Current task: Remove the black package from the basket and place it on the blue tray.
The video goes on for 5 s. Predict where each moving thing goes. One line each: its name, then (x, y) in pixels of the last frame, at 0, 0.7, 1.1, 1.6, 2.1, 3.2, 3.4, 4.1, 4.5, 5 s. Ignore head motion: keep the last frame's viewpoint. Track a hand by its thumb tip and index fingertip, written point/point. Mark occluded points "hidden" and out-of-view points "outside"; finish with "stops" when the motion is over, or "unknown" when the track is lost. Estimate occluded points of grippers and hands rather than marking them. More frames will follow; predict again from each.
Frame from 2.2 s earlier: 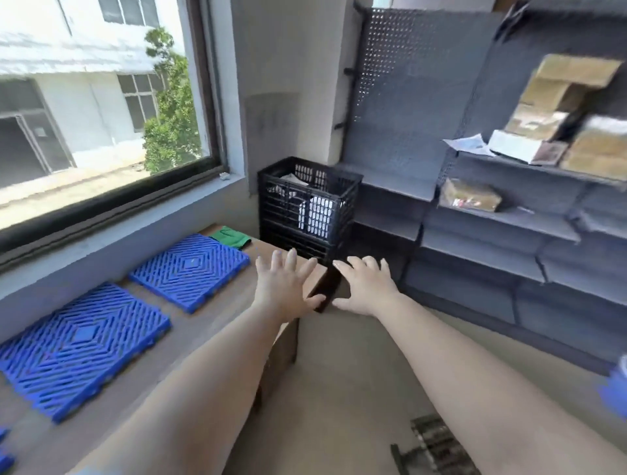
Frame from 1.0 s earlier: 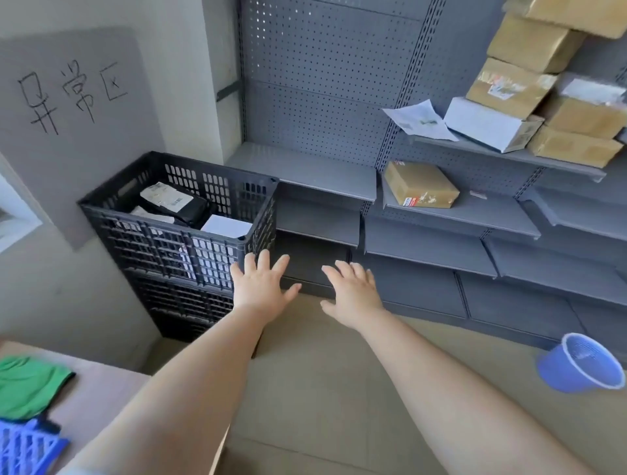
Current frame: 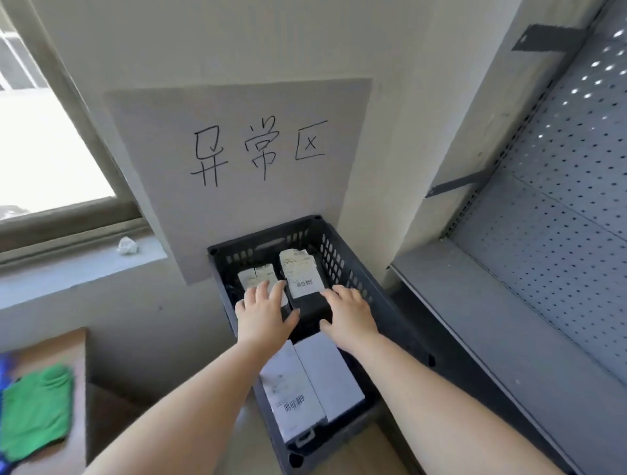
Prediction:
black package with white shipping label: (304, 279) (304, 279) (306, 282) (299, 269) (254, 242) hidden hidden hidden hidden hidden
left hand: (297, 305)/(281, 278) (282, 271)/(281, 274) (277, 276)/(287, 283) (265, 269)/(281, 269) (193, 265)/(232, 256) unknown
right hand: (321, 319)/(323, 289) (322, 248)/(316, 257) (321, 267)/(318, 276) (321, 259)/(315, 260) (289, 244)/(276, 229) outside unknown

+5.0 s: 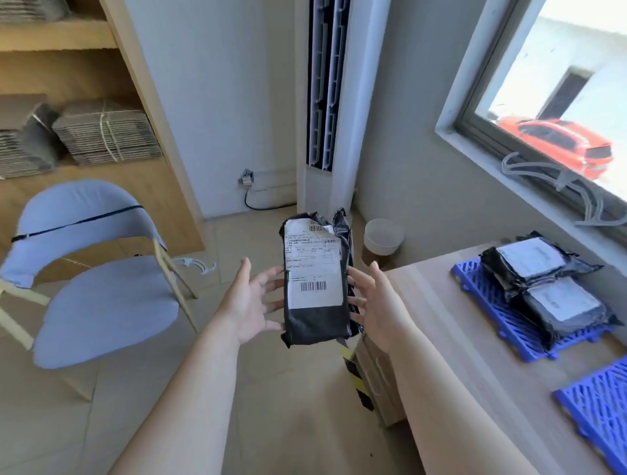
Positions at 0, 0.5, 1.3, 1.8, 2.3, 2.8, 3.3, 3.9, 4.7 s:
black package with white shipping label: (316, 278) (438, 252) (594, 287) (576, 292) (571, 289) (571, 289) (571, 289) (571, 289) hidden
left hand: (249, 258)/(288, 269) (403, 211)/(420, 231) (581, 240)/(580, 266) (564, 249)/(569, 255) (534, 266)/(547, 260) (540, 265)/(554, 256) (564, 268)/(596, 261) outside unknown
right hand: (369, 266)/(343, 270) (503, 241)/(467, 252) outside (612, 294)/(625, 306) (546, 266)/(575, 272) (543, 266)/(573, 269) (563, 284)/(599, 288) outside unknown

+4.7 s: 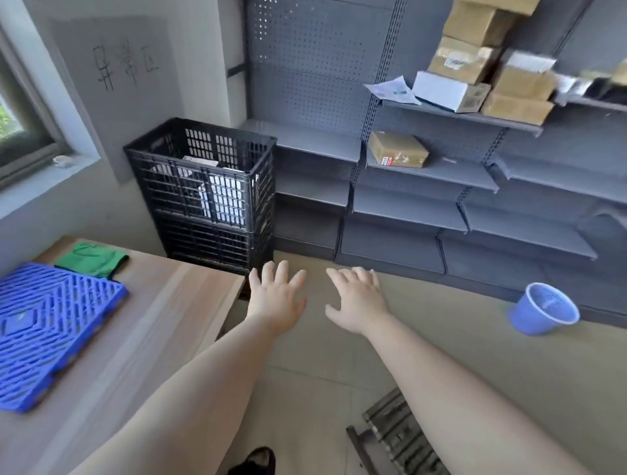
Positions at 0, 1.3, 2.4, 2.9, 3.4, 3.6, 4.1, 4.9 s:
wide black package with white shipping label: hidden (178, 175) (178, 175) (181, 177) (183, 179) (180, 173) (168, 141) (170, 169)
left hand: (305, 295)/(300, 269) (260, 146)/(252, 138) (192, 160)/(173, 154) (169, 161)/(162, 173) (158, 170)/(165, 182) (157, 166)/(164, 178) (150, 134)/(159, 143) (180, 162)/(170, 171)
right hand: (325, 304)/(329, 268) (273, 140)/(267, 128) (195, 144)/(181, 142) (183, 156)/(181, 163) (184, 147)/(184, 164) (182, 138)/(180, 154) (178, 108)/(175, 123) (153, 122)/(167, 146)

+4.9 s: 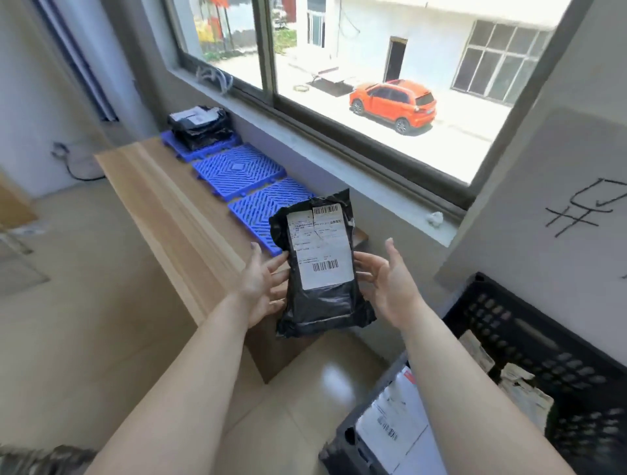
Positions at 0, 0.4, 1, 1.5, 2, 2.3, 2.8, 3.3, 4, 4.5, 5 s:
wide black package with white shipping label: (320, 265) (119, 243) outside (10, 147) (16, 113) (49, 106) (138, 96) (183, 102) (196, 111) stops
left hand: (256, 242)/(293, 254) (12, 230)/(81, 234) outside outside outside (3, 86)/(30, 96) (107, 73)/(122, 85) (164, 74)/(173, 87) (180, 109)/(191, 104) (176, 103)/(189, 101) (149, 109)/(164, 101)
right hand: (385, 241)/(345, 259) (164, 208)/(133, 232) (28, 185)/(11, 205) (44, 121)/(28, 138) (33, 91)/(22, 101) (46, 98)/(53, 97) (135, 81)/(143, 89) (186, 84)/(194, 99) (175, 103)/(191, 106) (178, 108)/(191, 104) (149, 115)/(165, 111)

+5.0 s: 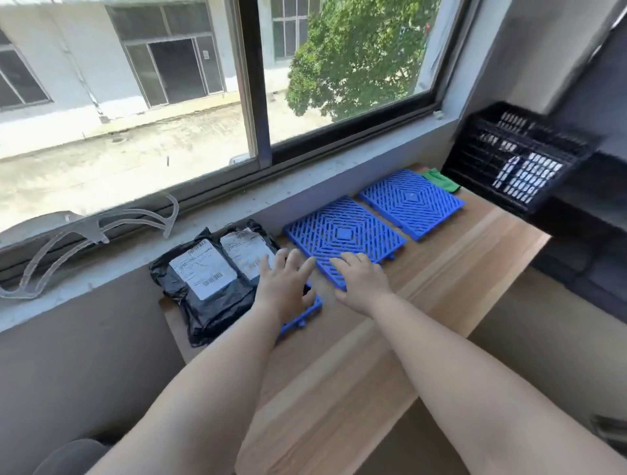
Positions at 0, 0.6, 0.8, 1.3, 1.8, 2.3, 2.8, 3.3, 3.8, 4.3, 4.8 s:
black package with torn white label: hidden hidden hidden (503, 143) (503, 143) (503, 143) (503, 143) (503, 143) (502, 142) (513, 130) (526, 113)
left hand: (315, 289)/(310, 255) outside outside outside outside (616, 137)/(602, 121) (554, 127)/(541, 115) (524, 137)/(506, 131) (499, 138)/(496, 144) (503, 128)/(506, 133) (524, 112)/(521, 118)
right hand: (333, 287)/(333, 256) outside outside outside outside outside/(625, 125) (560, 127)/(550, 116) (521, 133)/(507, 125) (506, 136)/(501, 139) (519, 110)/(510, 124) (533, 93)/(522, 108)

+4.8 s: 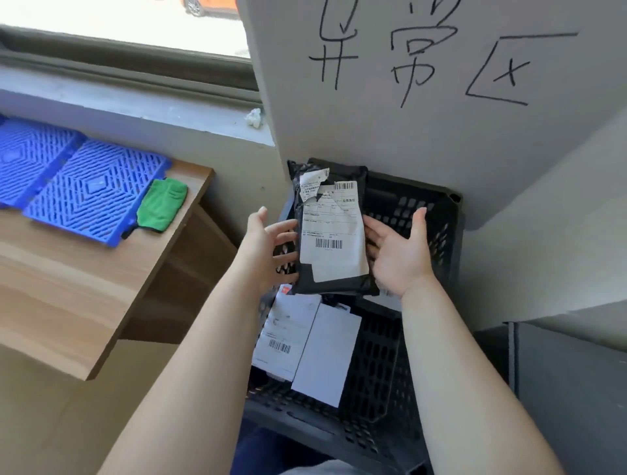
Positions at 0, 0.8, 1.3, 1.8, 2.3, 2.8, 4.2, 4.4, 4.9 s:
black package with torn white label: (331, 230) outside outside outside outside outside outside stops
left hand: (264, 212)/(298, 226) outside outside outside outside outside outside outside outside
right hand: (417, 209)/(356, 217) outside outside outside outside outside outside outside outside

